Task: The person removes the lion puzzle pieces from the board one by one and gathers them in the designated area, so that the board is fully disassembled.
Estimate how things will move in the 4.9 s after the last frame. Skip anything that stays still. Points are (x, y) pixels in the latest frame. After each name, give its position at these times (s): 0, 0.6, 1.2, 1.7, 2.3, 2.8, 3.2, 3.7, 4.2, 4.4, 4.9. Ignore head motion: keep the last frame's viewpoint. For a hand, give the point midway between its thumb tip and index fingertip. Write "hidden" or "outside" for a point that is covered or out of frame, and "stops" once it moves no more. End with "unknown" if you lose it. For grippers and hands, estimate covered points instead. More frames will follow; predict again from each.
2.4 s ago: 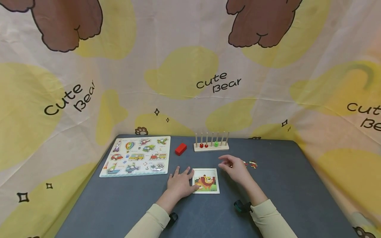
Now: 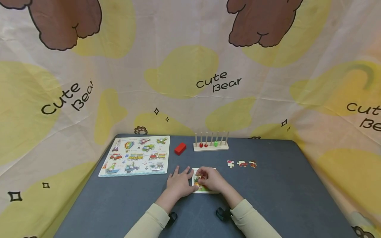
jigsaw piece with mane edge and greenery: (198, 178) (199, 174) (206, 168) (216, 167) (225, 168) (230, 169) (232, 171) stops
right hand: (195, 180) (195, 174) (205, 168) (216, 166) (225, 166) (231, 168) (232, 170) (232, 170) (229, 166) (224, 165) (216, 168)

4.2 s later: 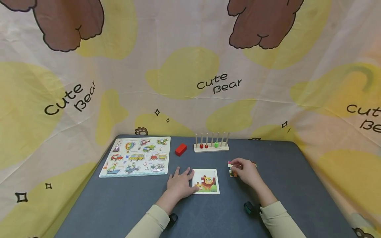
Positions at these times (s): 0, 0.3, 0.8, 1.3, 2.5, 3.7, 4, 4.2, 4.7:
jigsaw piece with lion face: (206, 181) (206, 181) (206, 181) (206, 181) (206, 179) (217, 170) (222, 170) (225, 170) (235, 169)
right hand: (229, 167) (225, 166) (217, 168) (208, 173) (201, 179) (213, 168) (218, 167) (222, 167) (231, 166)

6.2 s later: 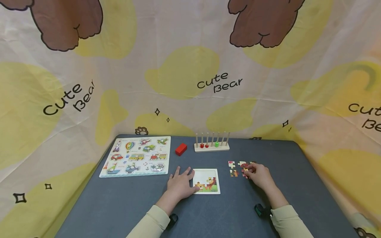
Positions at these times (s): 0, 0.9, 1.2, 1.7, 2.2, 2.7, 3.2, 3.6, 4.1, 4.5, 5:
jigsaw piece with lion cheek and mane: (213, 180) (213, 180) (213, 180) (213, 180) (213, 180) (211, 180) (211, 180) (212, 179) (223, 174) (232, 172) (248, 171)
right hand: (244, 172) (241, 161) (233, 163) (222, 168) (210, 177) (208, 181) (208, 181) (209, 180) (220, 173) (231, 170) (245, 168)

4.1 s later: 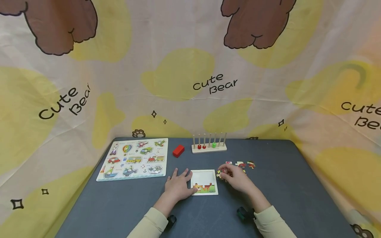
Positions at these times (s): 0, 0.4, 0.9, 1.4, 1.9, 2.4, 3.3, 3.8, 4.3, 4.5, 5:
jigsaw piece with lion cheek and mane: (220, 175) (229, 172) (244, 170) (251, 172) stops
right hand: (217, 173) (228, 171) (242, 168) (252, 170) (253, 172) (250, 168) (223, 169) (215, 172) (206, 176) (202, 177) (194, 184)

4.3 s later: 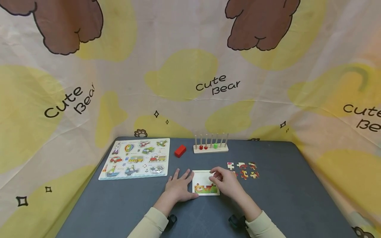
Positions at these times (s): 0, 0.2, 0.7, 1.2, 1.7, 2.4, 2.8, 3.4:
jigsaw corner piece with orange cub: (199, 188) (199, 188) (199, 188) (198, 188) (198, 189) (198, 188) (203, 180) (220, 176)
right hand: (207, 176) (204, 177) (195, 184) (194, 189) (195, 189) (195, 188) (199, 179) (217, 174)

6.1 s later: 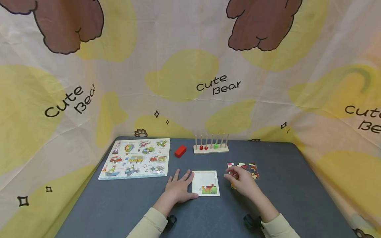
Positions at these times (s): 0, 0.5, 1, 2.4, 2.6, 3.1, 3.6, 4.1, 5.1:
jigsaw piece with lion body and grass: (205, 190) (205, 190) (205, 190) (204, 189) (204, 189) (215, 178) (229, 178) (240, 180) (245, 185)
right hand: (223, 175) (216, 176) (208, 179) (201, 189) (202, 187) (214, 178) (228, 175) (240, 177) (246, 185)

